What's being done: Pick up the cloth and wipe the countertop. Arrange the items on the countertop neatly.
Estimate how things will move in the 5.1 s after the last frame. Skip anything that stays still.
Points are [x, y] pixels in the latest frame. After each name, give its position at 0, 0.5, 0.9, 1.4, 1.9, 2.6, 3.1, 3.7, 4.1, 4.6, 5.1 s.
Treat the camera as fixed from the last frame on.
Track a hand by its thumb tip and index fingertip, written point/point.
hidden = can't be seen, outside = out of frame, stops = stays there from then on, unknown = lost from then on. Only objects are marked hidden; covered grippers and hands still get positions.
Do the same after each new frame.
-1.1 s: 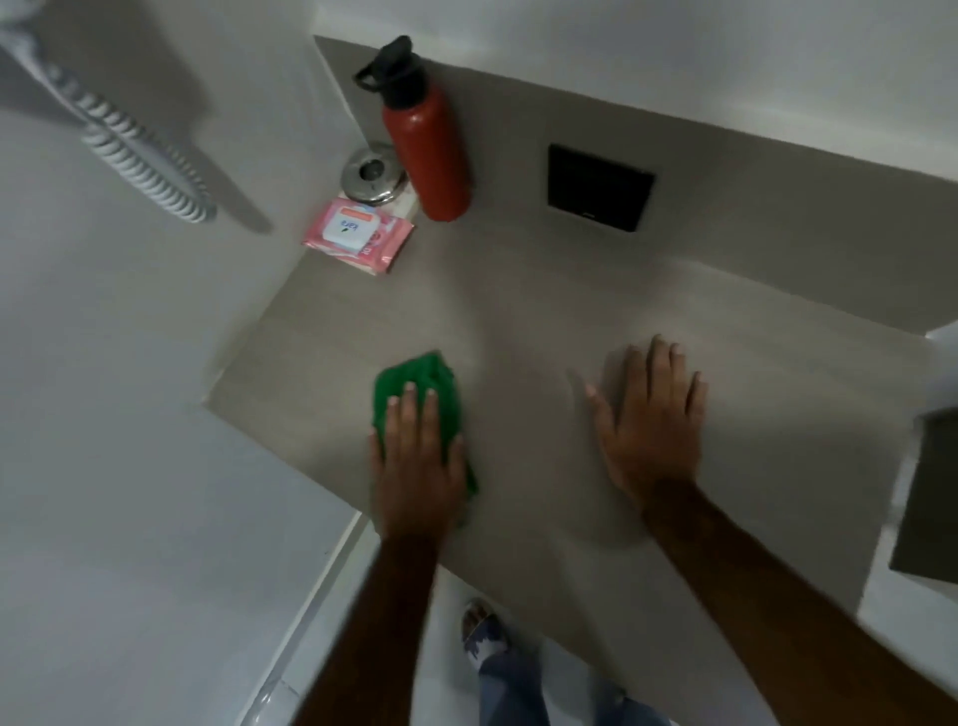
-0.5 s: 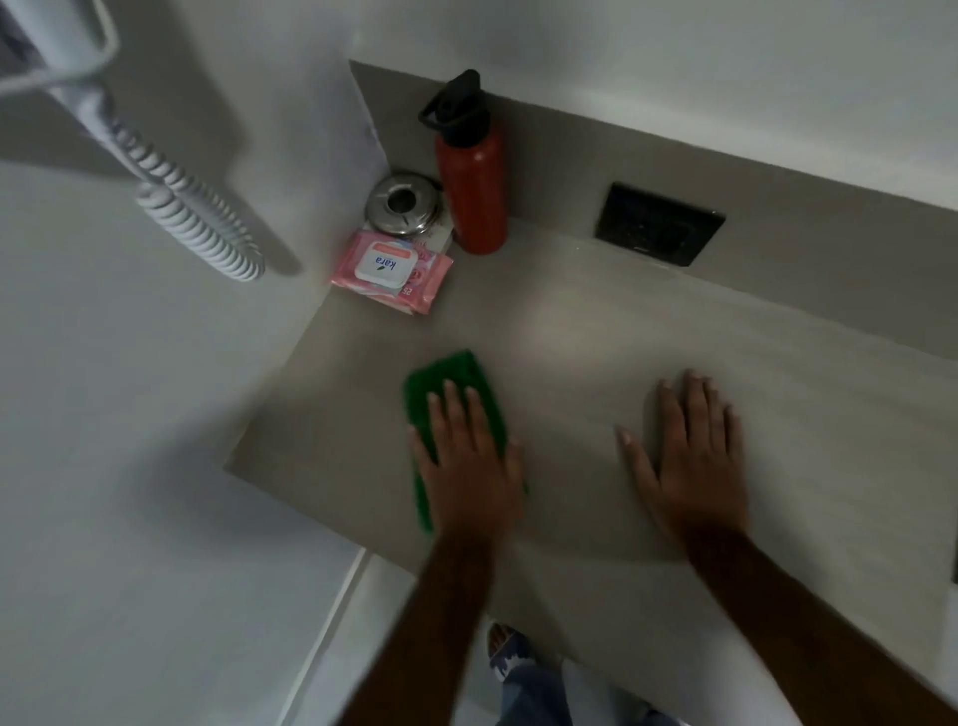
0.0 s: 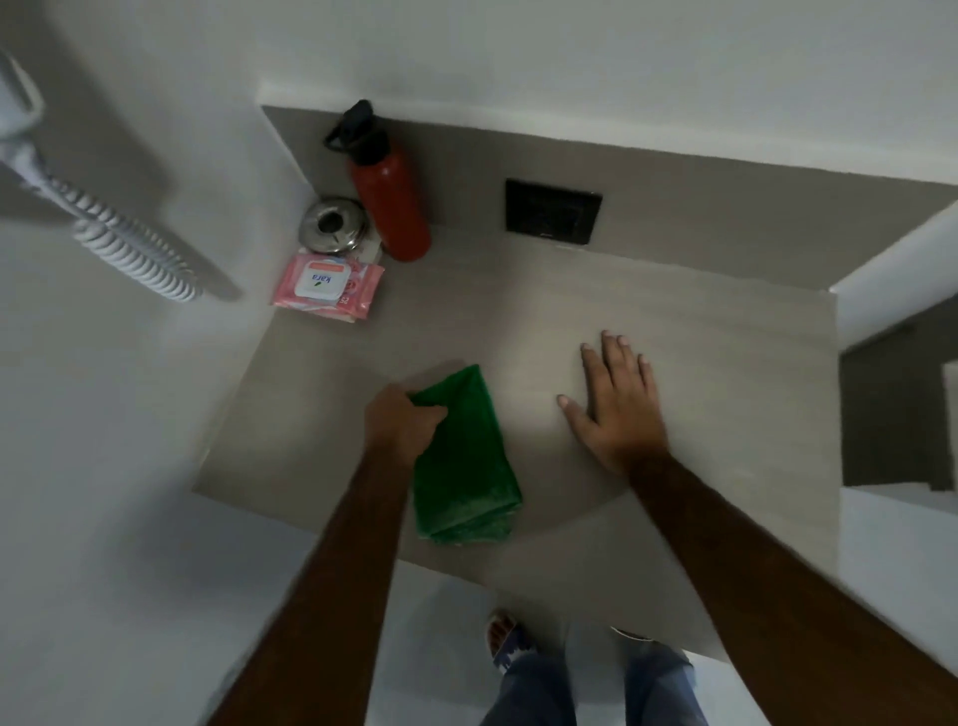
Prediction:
green cloth: [464, 455] [716, 482] outside outside outside outside outside outside outside outside hidden
red water bottle with black cap: [385, 192] [385, 192] [385, 192] [385, 192] [385, 192] [385, 192] [385, 192] [389, 186] [558, 262] [782, 253] [763, 266]
left hand: [445, 411]/[425, 410] [730, 486]/[739, 454] outside outside outside [648, 404]/[596, 348] [419, 425]/[372, 391] stops
right hand: [564, 396]/[589, 348] [689, 523]/[677, 461] outside outside outside [709, 440]/[718, 367] [476, 350]/[498, 290] [350, 205]/[395, 170] [509, 278]/[565, 240] [742, 250]/[810, 226] [611, 358]/[679, 342]

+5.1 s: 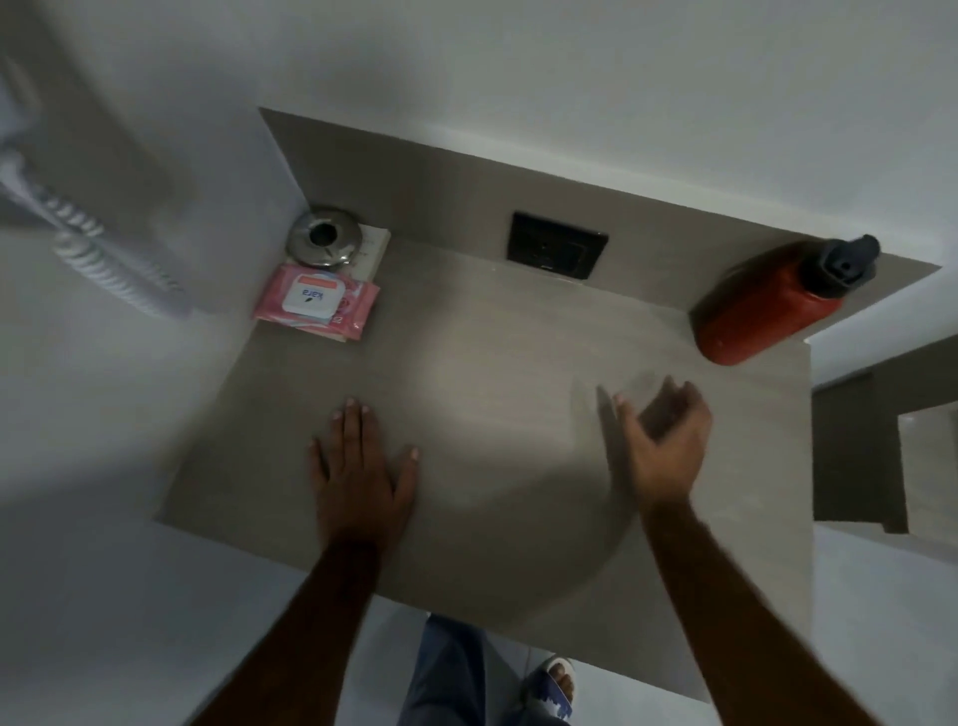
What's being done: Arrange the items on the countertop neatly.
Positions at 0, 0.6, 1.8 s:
pink wet wipes pack: [317, 301] [326, 297] [475, 278]
round steel ashtray: [323, 238] [322, 238] [605, 314]
left hand: [409, 453]/[361, 412] [357, 303]/[278, 267] [511, 293]/[435, 250]
right hand: [618, 399]/[680, 385] [345, 236]/[321, 209] [582, 335]/[606, 313]

